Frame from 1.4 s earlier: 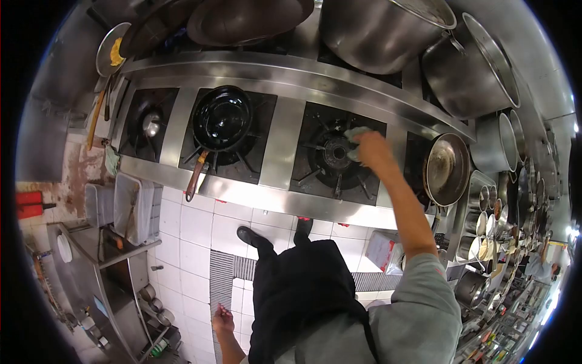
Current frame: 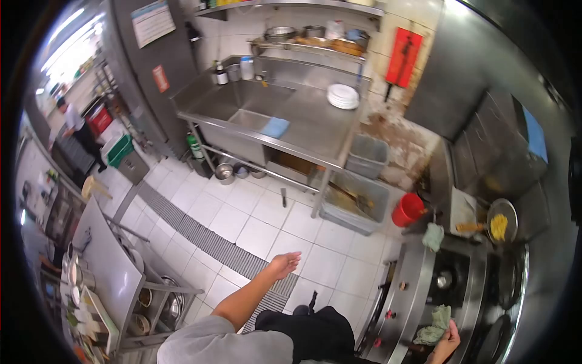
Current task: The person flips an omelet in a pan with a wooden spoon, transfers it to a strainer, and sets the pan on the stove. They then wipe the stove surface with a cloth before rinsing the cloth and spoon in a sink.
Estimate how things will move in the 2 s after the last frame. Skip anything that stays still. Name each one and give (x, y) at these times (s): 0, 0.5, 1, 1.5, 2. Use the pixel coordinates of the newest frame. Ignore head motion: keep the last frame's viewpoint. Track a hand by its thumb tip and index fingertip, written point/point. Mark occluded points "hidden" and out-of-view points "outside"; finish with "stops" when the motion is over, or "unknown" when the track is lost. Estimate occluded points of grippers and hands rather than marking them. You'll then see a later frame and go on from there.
gray-green cloth: (435, 327) (404, 203) (396, 167) (293, 107) (262, 94)
left hand: (296, 253)/(300, 252) (253, 107)/(255, 105) (327, 123)/(319, 106) (253, 91)/(254, 88) (257, 83)/(257, 86)
right hand: (447, 327)/(449, 319) (417, 204)/(415, 196) (406, 164)/(409, 158) (301, 99)/(302, 99) (266, 93)/(267, 91)

